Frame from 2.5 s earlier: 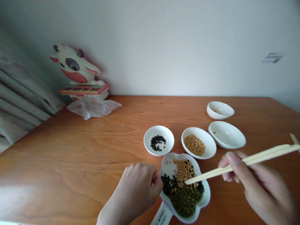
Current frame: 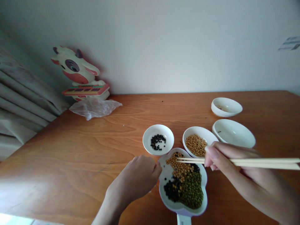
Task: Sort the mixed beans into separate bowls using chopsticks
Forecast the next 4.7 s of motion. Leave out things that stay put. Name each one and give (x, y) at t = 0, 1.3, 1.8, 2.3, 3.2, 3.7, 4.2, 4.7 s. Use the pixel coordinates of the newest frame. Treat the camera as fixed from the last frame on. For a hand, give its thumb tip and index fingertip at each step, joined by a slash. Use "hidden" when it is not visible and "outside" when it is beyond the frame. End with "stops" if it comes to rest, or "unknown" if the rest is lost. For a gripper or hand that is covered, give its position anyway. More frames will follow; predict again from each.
pair of wooden chopsticks: (239, 162) (218, 165) (214, 164) (212, 163) (220, 165) stops
left hand: (153, 169)/(153, 178) (162, 169)/(157, 191) unknown
right hand: (208, 156)/(212, 169) (204, 157)/(201, 174) (197, 159)/(195, 174) (199, 153)/(196, 172) (209, 155)/(202, 171) (206, 155)/(201, 173) (201, 156)/(199, 174) (206, 154)/(202, 174)

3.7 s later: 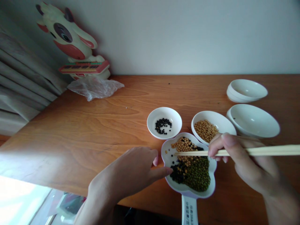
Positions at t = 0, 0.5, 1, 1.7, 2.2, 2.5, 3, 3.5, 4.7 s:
pair of wooden chopsticks: (238, 152) (236, 152) (238, 152) (242, 149) (228, 159) (232, 169) (235, 166) (243, 162) (242, 160)
right hand: (221, 141)/(212, 159) (216, 142)/(210, 161) (222, 139)/(213, 160) (230, 134)/(212, 153) (202, 150)/(201, 167) (202, 152)/(201, 170) (219, 149)/(211, 167) (241, 146)/(217, 163) (241, 144)/(216, 162)

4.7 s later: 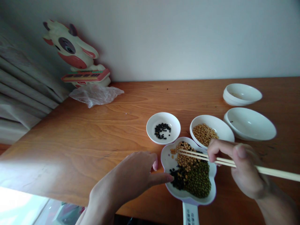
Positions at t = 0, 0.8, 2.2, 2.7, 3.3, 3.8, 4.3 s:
pair of wooden chopsticks: (240, 164) (245, 157) (250, 170) (248, 170) (244, 168) stops
right hand: (237, 148)/(216, 167) (261, 138)/(223, 158) (223, 149)/(215, 165) (217, 148)/(212, 163) (227, 150)/(213, 164) (223, 151)/(212, 166) (229, 148)/(212, 165)

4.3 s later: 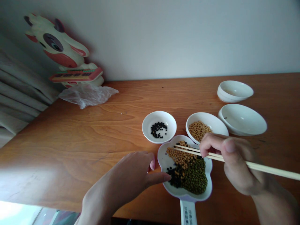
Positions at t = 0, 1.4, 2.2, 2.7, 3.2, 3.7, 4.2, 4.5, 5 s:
pair of wooden chopsticks: (237, 162) (244, 162) (243, 157) (243, 157) (242, 156) (239, 160) stops
right hand: (224, 144)/(208, 162) (234, 145)/(212, 160) (260, 140)/(219, 159) unknown

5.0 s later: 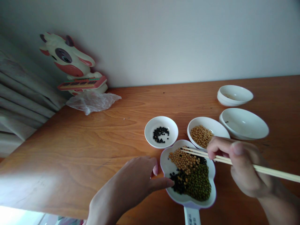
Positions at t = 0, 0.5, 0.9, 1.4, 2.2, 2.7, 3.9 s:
pair of wooden chopsticks: (240, 164) (235, 155) (243, 161) (244, 169) (242, 166) (236, 148) (251, 164)
black bean: hidden hidden hidden hidden (180, 154) (174, 130) hidden
right hand: (231, 148)/(214, 162) (290, 140)/(214, 156) (280, 142)/(232, 165) (254, 156)/(221, 171) (238, 150)/(218, 169) (295, 128)/(222, 150) (252, 148)/(227, 166)

